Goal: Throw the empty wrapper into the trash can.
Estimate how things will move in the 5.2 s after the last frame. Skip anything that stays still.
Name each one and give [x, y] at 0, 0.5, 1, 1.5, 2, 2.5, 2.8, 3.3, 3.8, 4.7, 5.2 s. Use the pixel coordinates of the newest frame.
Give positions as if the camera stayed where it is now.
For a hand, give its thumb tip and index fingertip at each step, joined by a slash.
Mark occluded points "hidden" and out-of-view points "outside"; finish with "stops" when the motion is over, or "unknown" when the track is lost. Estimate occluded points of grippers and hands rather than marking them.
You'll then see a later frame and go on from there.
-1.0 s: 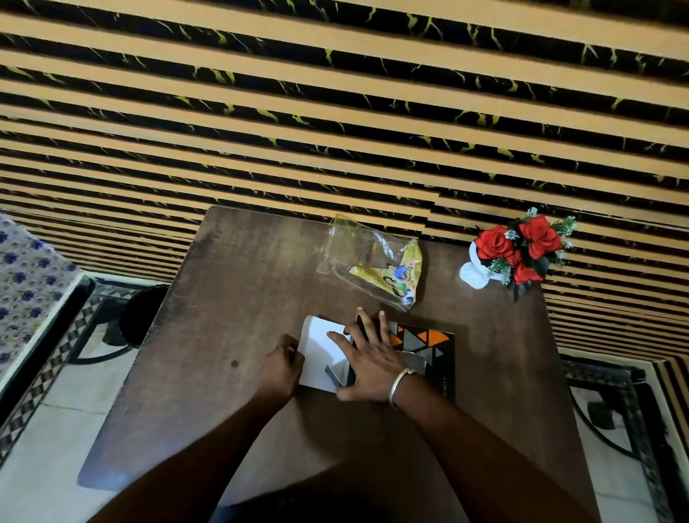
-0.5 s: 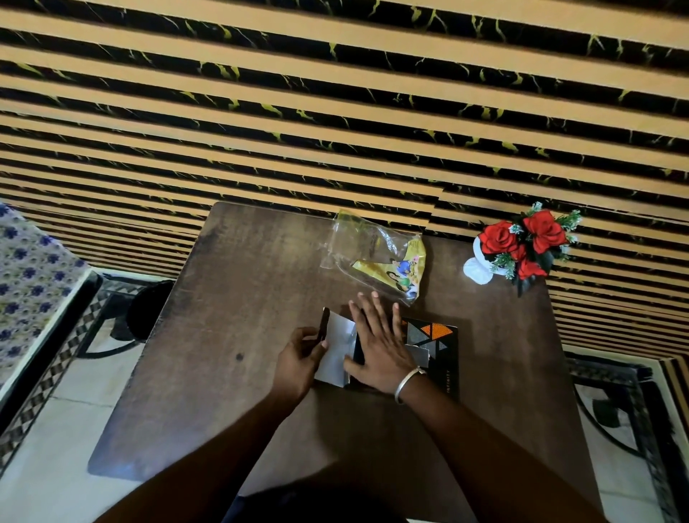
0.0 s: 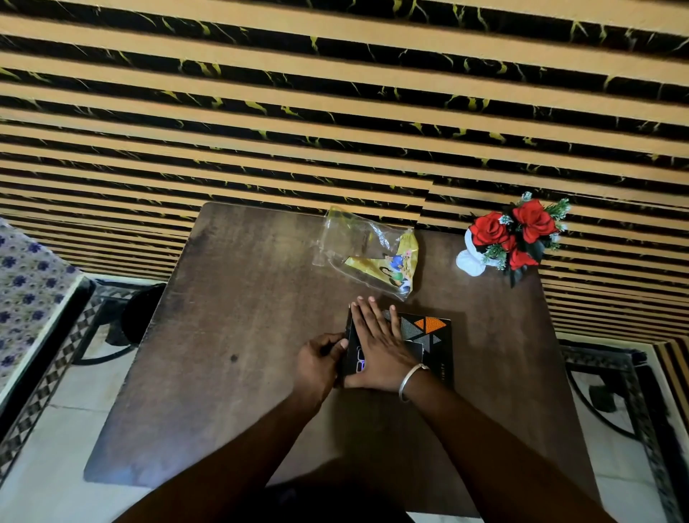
black and orange tissue box: [398, 352] [399, 345] [395, 354] [395, 354] [395, 354] [399, 351] [396, 340] [379, 241] [372, 237] [382, 233] [382, 233]
clear and yellow plastic wrapper: [370, 252] [370, 252] [370, 247] [276, 236] [259, 238] [259, 238] [259, 238] [259, 238] [259, 238] [256, 241] [260, 255]
left hand: [344, 342]/[351, 340] [327, 309]/[332, 307] [327, 265]/[324, 258] [235, 256]/[235, 254] [228, 260]/[196, 267] [366, 324]/[360, 305] [367, 319]/[352, 304] [349, 221]/[347, 217] [341, 213]/[340, 209] [252, 261]/[219, 237] [249, 267]/[228, 244]
right hand: [337, 381]/[354, 302] [354, 314]/[386, 271] [395, 281]/[393, 281] [322, 263]/[315, 260] [335, 261]/[347, 252] [434, 315]/[436, 319] [433, 318]/[425, 325] [413, 226]/[414, 227] [403, 214]/[416, 210] [283, 253]/[279, 204] [285, 261]/[268, 231]

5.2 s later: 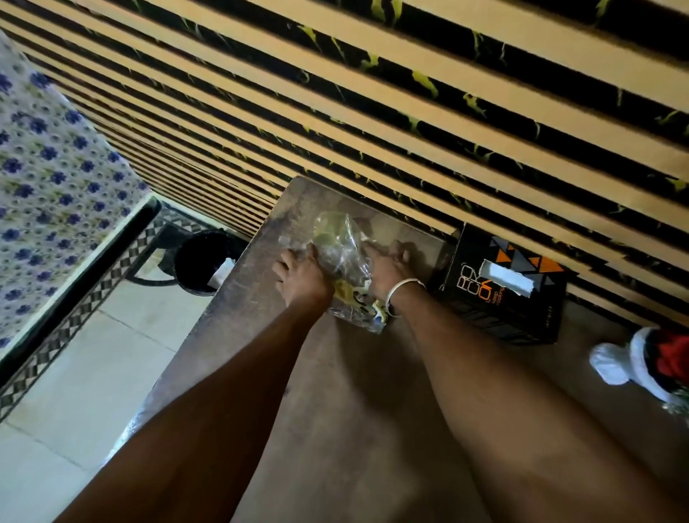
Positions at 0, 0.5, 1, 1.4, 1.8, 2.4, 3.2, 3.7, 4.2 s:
clear and yellow plastic wrapper: [344, 267] [340, 272] [247, 293] [47, 345] outside outside [170, 232] [207, 259] [211, 264]
left hand: [329, 280]/[312, 242] [327, 269]/[333, 258] [235, 315]/[236, 291] [29, 401]/[40, 372] outside outside [153, 238]/[158, 239] [204, 261]/[207, 265] [199, 265]/[202, 269]
right hand: [374, 287]/[364, 240] [357, 286]/[343, 272] [270, 322]/[256, 310] [89, 379]/[77, 351] outside outside [177, 240]/[180, 240] [208, 252]/[205, 258] [220, 261]/[219, 270]

